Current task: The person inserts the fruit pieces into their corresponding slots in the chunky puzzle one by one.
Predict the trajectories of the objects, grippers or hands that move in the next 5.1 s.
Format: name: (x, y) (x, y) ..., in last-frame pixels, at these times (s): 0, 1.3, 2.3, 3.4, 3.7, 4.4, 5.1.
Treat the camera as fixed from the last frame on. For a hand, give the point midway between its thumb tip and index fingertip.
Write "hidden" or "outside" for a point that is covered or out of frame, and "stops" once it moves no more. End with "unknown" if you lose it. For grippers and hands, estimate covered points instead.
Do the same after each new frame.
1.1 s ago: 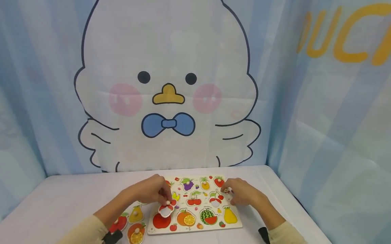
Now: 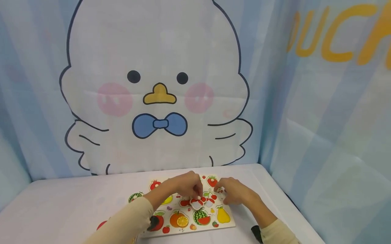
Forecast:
red and white lychee puzzle piece: (198, 202) (209, 200) stops
left hand: (201, 197) (212, 195) (207, 198) (171, 201) (157, 204) (124, 213) (109, 222)

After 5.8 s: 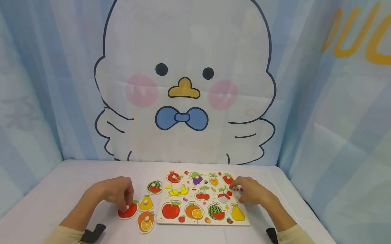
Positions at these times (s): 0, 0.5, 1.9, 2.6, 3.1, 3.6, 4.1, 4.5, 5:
red apple puzzle piece: (128, 210) (128, 206) (157, 206) (169, 208) stops
left hand: (130, 206) (131, 201) (161, 201) (172, 204) (175, 206) (175, 209) (175, 209) (172, 201) (154, 210)

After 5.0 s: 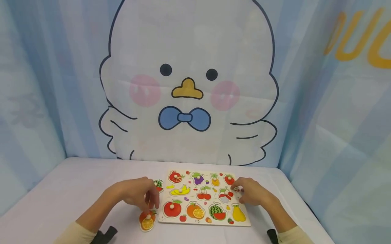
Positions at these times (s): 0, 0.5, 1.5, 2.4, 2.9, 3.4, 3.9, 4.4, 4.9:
orange fruit puzzle piece: (147, 220) (147, 221) (148, 219) (171, 209) (185, 208) (193, 211) (196, 212) stops
left hand: (156, 209) (152, 216) (152, 213) (175, 205) (189, 204) (196, 206) (198, 209) stops

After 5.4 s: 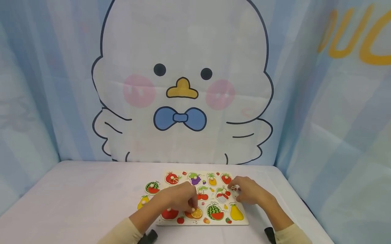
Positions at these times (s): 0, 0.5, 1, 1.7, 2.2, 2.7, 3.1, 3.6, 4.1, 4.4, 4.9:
watermelon puzzle piece: (152, 187) (152, 187) (152, 187) (152, 187) (152, 187) (152, 187) (152, 187) (154, 182) (161, 183) (168, 185) (181, 191)
left hand: (196, 210) (194, 208) (186, 195) (173, 186) (161, 184) (156, 186) (155, 186) (157, 180) (165, 181) (171, 184) (184, 189)

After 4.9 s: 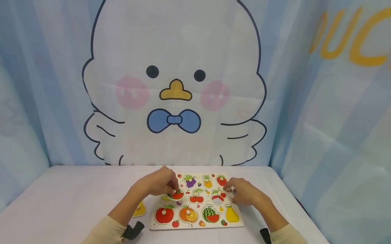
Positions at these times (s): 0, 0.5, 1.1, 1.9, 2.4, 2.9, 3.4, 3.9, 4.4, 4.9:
watermelon puzzle piece: (175, 195) (191, 203) (204, 213) (211, 215) stops
left hand: (178, 192) (193, 200) (206, 209) (213, 212) (214, 213) unknown

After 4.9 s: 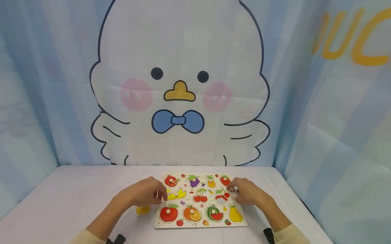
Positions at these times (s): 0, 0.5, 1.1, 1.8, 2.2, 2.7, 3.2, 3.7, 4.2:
yellow pear puzzle piece: (143, 209) (143, 209) (143, 208) (143, 207) (149, 204) (158, 202) (178, 203) (199, 205) (217, 208)
left hand: (166, 202) (155, 202) (146, 206) (147, 204) (153, 202) (163, 200) (182, 202) (201, 202) (219, 205)

